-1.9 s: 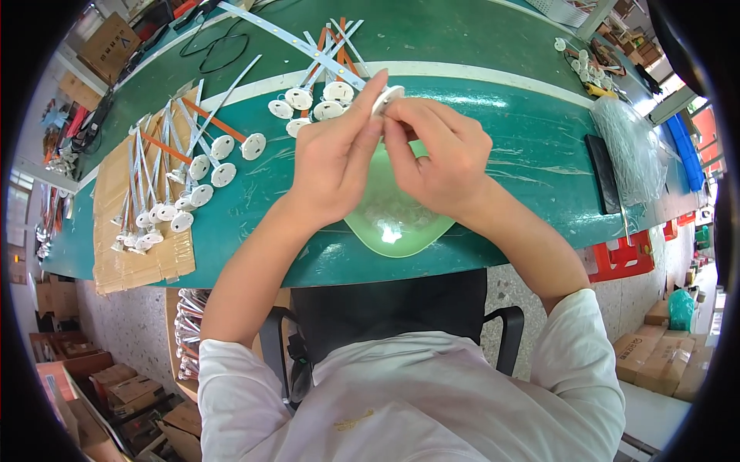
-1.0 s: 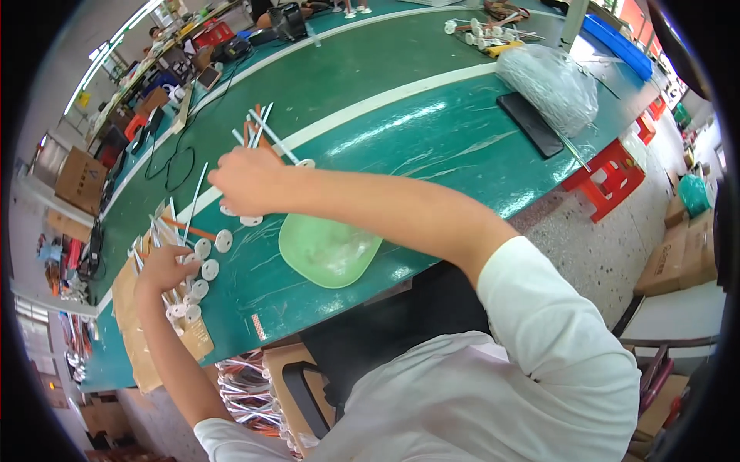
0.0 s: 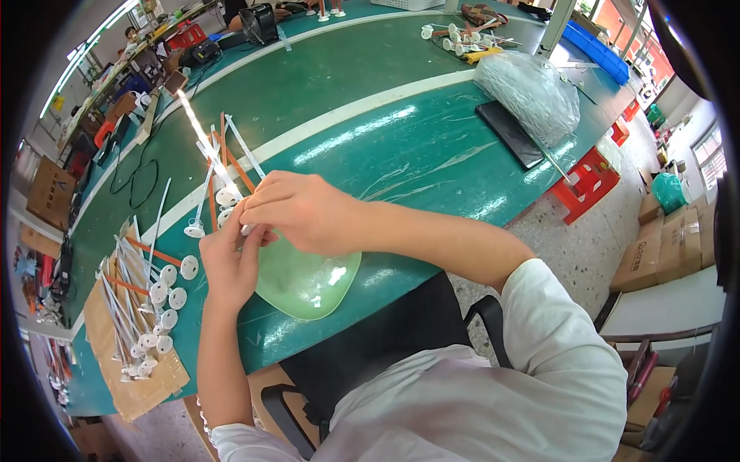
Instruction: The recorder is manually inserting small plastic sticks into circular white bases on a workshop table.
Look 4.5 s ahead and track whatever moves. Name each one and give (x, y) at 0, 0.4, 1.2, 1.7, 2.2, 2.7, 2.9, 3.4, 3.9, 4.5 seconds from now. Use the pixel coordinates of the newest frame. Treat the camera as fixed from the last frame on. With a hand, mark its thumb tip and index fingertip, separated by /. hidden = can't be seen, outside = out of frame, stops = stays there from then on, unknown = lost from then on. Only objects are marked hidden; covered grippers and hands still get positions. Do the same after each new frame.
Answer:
LED strip with round white base: (215, 162) (196, 161) (214, 179) (215, 181) (213, 197) (199, 200) (202, 201) (190, 210) (170, 167) (126, 288)
left hand: (261, 226)/(256, 194) (246, 218)/(242, 191) (256, 221)/(250, 198) (258, 220)/(251, 193) (250, 220)/(241, 173) (260, 227)/(255, 183) (254, 224)/(248, 180) (262, 227)/(251, 184) (266, 221)/(248, 182) (139, 298)/(135, 287)
right hand: (274, 232)/(250, 224) (280, 232)/(276, 204) (330, 277)/(325, 276) (297, 265)/(288, 258) (268, 222)/(276, 210) (279, 224)/(279, 215) (271, 222)/(262, 214) (276, 214)/(272, 207) (278, 214)/(263, 210) (278, 221)/(267, 218)

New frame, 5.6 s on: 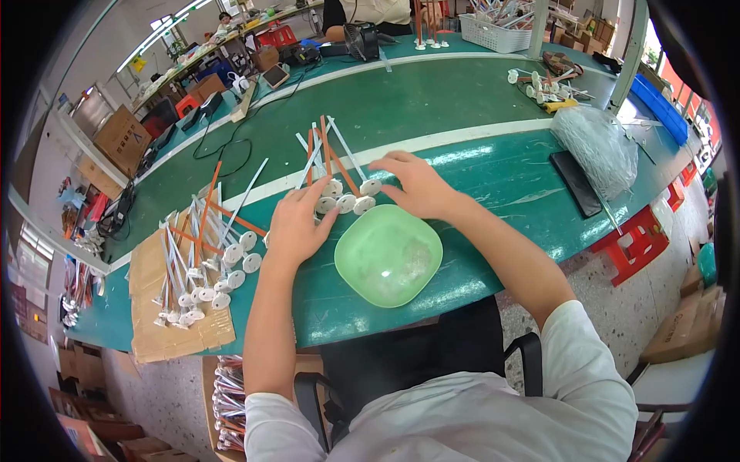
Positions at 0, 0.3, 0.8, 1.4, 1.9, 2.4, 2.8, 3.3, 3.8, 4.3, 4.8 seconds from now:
LED strip with round white base: (351, 156) (358, 152) (312, 158) (319, 154) (305, 140) (310, 142) (302, 158) (312, 177) (307, 175) (318, 180) (308, 200)
left hand: (335, 213)/(328, 180) (341, 206)/(335, 174) (360, 230)/(365, 192) (361, 222)/(366, 189) (348, 228)/(377, 203) (348, 227)/(377, 202) (358, 214)/(367, 187) (358, 210)/(344, 181) (357, 209)/(345, 185) (367, 222)/(357, 170) (368, 219)/(355, 167)
right hand: (383, 185)/(376, 169) (382, 180)/(380, 171) (368, 225)/(361, 211) (367, 222)/(362, 207) (398, 281)/(387, 269) (397, 276)/(390, 279) (374, 223)/(368, 218) (373, 205)/(366, 205) (374, 205)/(371, 199) (379, 208)/(380, 202) (380, 208)/(380, 202)

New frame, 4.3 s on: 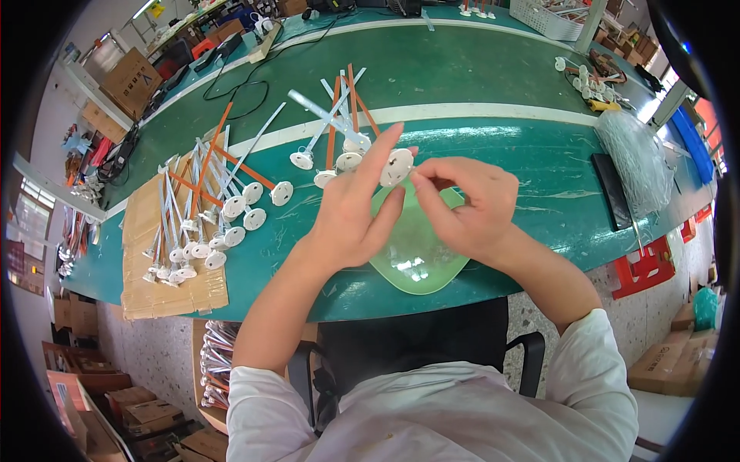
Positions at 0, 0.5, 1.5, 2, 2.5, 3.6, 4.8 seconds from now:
LED strip with round white base: (347, 131) (332, 153) (274, 91) hidden hidden hidden hidden
left hand: (399, 189)/(400, 125) (400, 185)/(397, 121) (330, 146)/(336, 121) (199, 178)/(205, 151) unknown
right hand: (419, 175)/(421, 168) (419, 175)/(421, 168) (417, 157)/(409, 149) unknown

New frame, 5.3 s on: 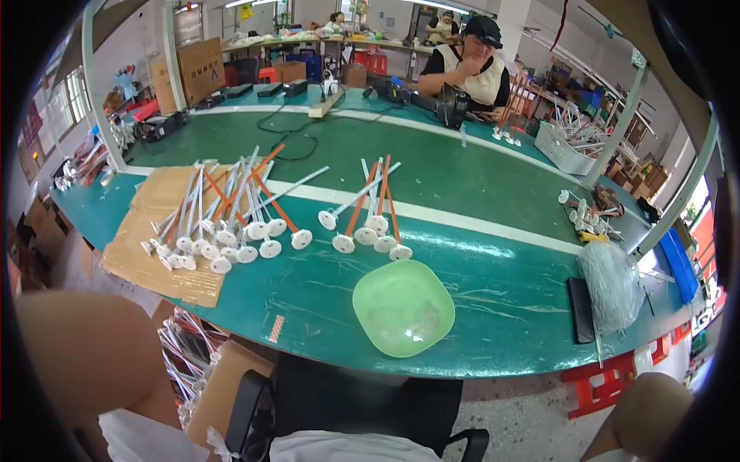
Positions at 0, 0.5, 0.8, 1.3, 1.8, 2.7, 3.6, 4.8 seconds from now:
orange-backed LED strip with round white base: (382, 194) (382, 194) (382, 194) (403, 195) (390, 173) (395, 199) (377, 199) (354, 199)
left hand: (326, 399)/(396, 331) (151, 61)/outside (328, 216)/(355, 179) (366, 238)/(372, 201) (393, 275)/(415, 237) (395, 271)/(405, 245) (389, 262)/(398, 239) (384, 271)/(403, 235)

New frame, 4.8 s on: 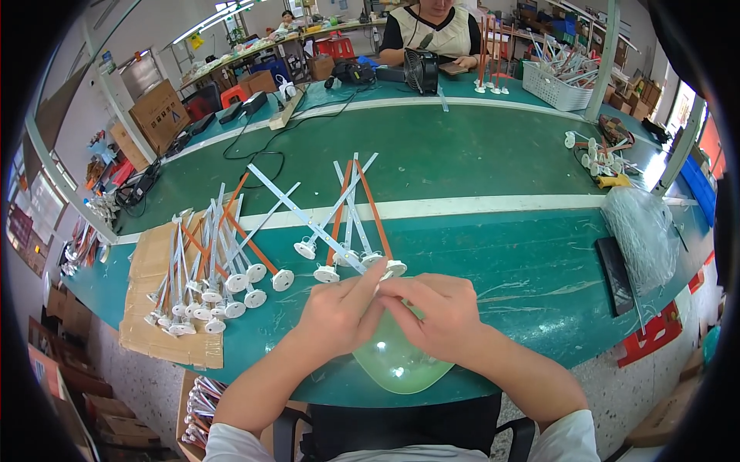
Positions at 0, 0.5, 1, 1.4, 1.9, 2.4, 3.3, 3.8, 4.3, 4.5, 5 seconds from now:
orange-backed LED strip with round white base: (318, 228) (331, 233) (337, 227) (336, 226) (329, 242) (274, 192) hidden hidden hidden hidden hidden
orange-backed LED strip with round white base: (378, 222) (378, 222) (378, 222) (378, 222) (378, 222) (378, 222) (406, 187) (379, 202) (343, 195) stops
left hand: (377, 297)/(386, 256) (377, 294)/(384, 250) (377, 298)/(383, 246) (378, 303)/(386, 248) (381, 299)/(386, 251) (320, 257)/(322, 224) (407, 270)/(409, 212) (395, 288)/(409, 256) (376, 264)/(382, 233) (375, 262)/(380, 234) (379, 265)/(386, 237)
right hand: (387, 298)/(387, 287) (386, 297)/(385, 287) (391, 293)/(388, 285) (390, 294)/(394, 285) (400, 287)/(402, 284) (404, 273)/(397, 261) (412, 250)/(409, 231) (404, 284)/(409, 271) (407, 285)/(410, 271) (383, 334)/(387, 320) (387, 332)/(383, 319)

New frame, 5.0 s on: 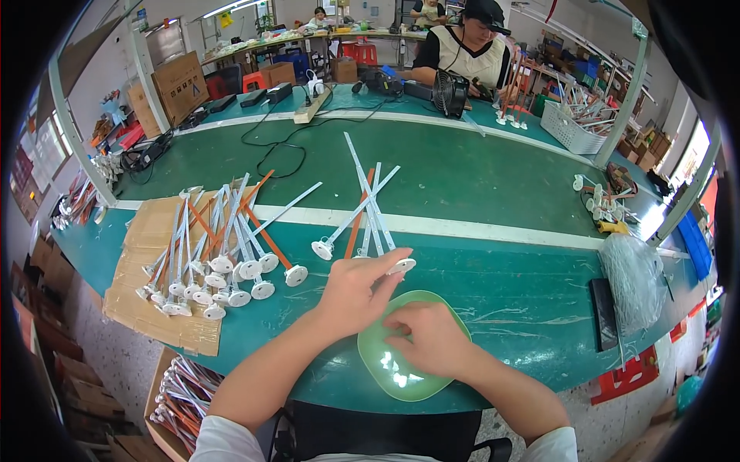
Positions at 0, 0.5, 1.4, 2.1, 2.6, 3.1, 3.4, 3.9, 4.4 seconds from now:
orange-backed LED strip with round white base: (372, 204) (379, 205) (380, 207) (382, 208) (384, 214) (384, 217) (394, 223) (423, 247) (401, 244)
left hand: (395, 275)/(407, 250) (399, 280)/(414, 256) (401, 282)/(416, 258) (400, 282)/(414, 259) (400, 283)/(413, 257) (397, 283)/(410, 258) (397, 286)/(411, 261) (407, 309)/(414, 298) (403, 296)/(406, 286)
right hand: (392, 340)/(388, 328) (393, 341)/(401, 329) (398, 342)/(387, 334) (401, 359)/(393, 351) (413, 324)/(398, 319) (412, 323)/(410, 317) (415, 303)/(421, 287) (419, 312)/(440, 297) (415, 311)/(417, 297)

